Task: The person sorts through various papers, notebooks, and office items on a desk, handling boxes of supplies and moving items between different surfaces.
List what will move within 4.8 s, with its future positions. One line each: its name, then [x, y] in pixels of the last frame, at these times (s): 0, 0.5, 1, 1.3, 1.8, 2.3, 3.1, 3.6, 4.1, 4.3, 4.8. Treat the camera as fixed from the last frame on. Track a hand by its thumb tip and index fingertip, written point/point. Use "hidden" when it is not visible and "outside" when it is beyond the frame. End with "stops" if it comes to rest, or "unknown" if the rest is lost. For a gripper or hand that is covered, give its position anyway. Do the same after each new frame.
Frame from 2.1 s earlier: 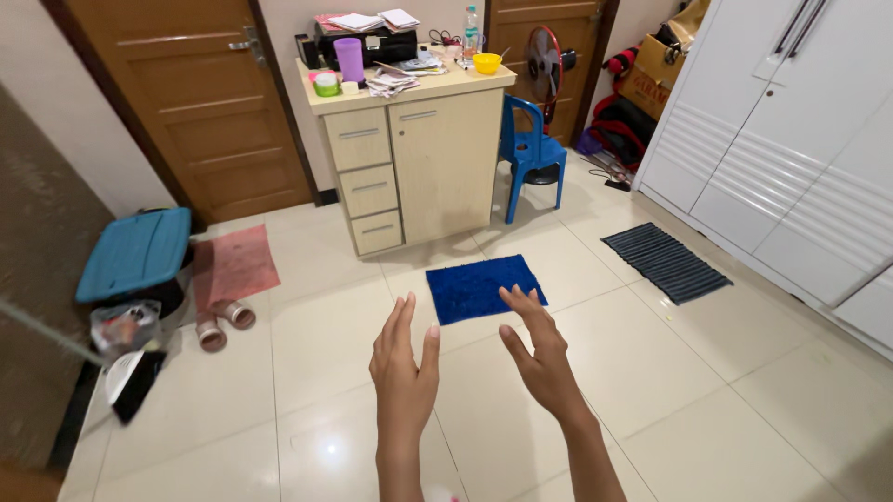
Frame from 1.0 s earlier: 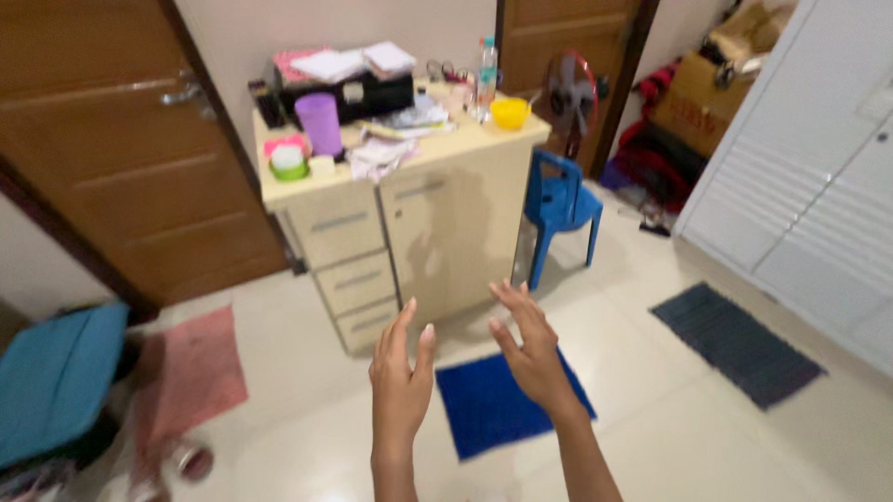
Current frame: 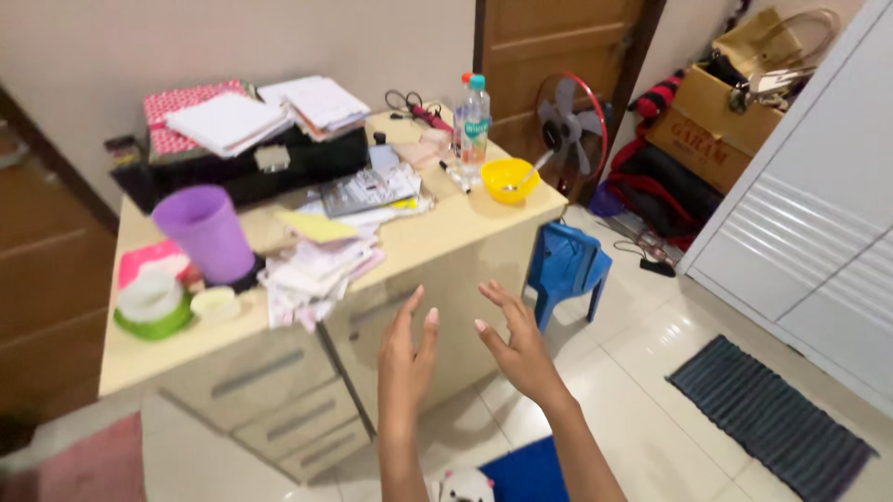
white marker with black cap: [455, 177] [455, 177] [455, 169] [451, 163] [447, 184] [481, 299] outside hidden hidden hidden hidden
left hand: [432, 311]/[417, 286] [452, 214]/[443, 203] [453, 218]/[446, 214] [449, 218]/[443, 214] [411, 209]/[414, 206] [412, 310]/[414, 300] outside/[363, 500] outside unknown
right hand: [477, 326]/[482, 285] [459, 227]/[465, 201] [464, 220]/[464, 211] [470, 202]/[472, 200] [490, 222]/[484, 215] [519, 305]/[505, 296] [493, 423]/[472, 403] outside unknown

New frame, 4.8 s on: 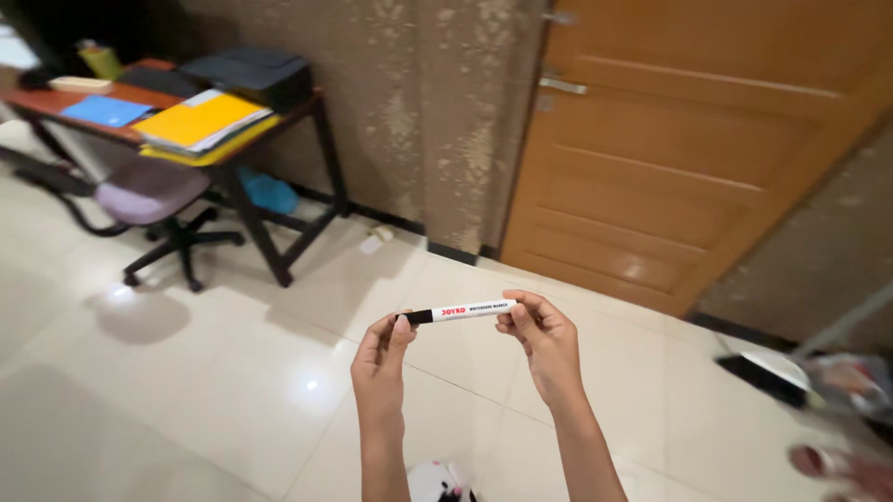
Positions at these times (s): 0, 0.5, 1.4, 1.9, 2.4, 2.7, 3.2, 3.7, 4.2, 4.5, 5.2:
white marker with black cap: [458, 311] [277, 195] outside outside outside outside outside outside outside outside outside
left hand: [401, 323]/[404, 314] [270, 252]/[278, 251] [21, 206]/[43, 209] [21, 146]/[34, 147] [22, 91]/[34, 94] [20, 75]/[31, 78] outside [1, 51]/[18, 56] [86, 57]/[97, 61] [128, 71]/[122, 70] [132, 75]/[126, 63]
right hand: [517, 304]/[506, 295] [367, 198]/[355, 200] [123, 162]/[121, 165] [106, 112]/[103, 115] [98, 66]/[93, 68] [92, 52]/[89, 54] [38, 27]/[38, 27] [68, 33]/[68, 35] [121, 23]/[121, 22] [118, 20]/[117, 19] [120, 28]/[119, 26]

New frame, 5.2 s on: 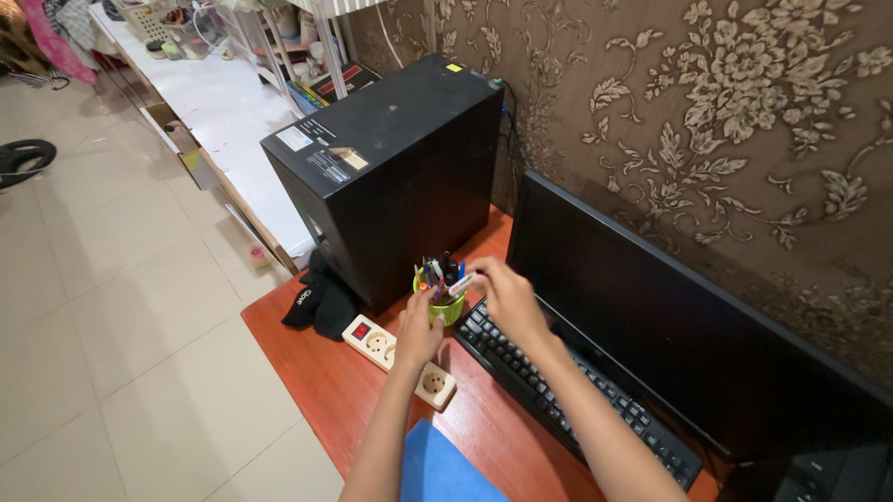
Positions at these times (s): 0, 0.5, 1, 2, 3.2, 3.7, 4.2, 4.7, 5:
white marker with black cap: [460, 284] [433, 274] [440, 275] [403, 309] hidden hidden hidden hidden hidden
left hand: [441, 320]/[433, 286] [439, 318]/[430, 287] [442, 327]/[420, 298] [373, 449]/[362, 415] outside outside unknown
right hand: [474, 276]/[469, 269] [431, 283]/[439, 275] [439, 293]/[451, 284] [477, 451]/[478, 430] outside unknown

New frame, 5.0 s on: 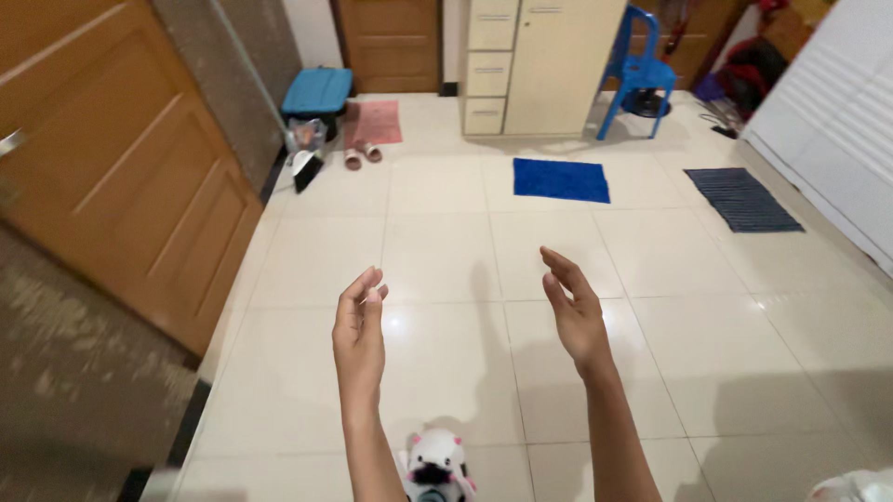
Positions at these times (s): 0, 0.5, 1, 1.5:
left hand: [372, 294]/[374, 272] [401, 188]/[405, 177] [445, 149]/[450, 139] [508, 85]/[511, 77]
right hand: [546, 275]/[544, 251] [529, 195]/[530, 177] [553, 159]/[555, 147] [594, 92]/[595, 83]

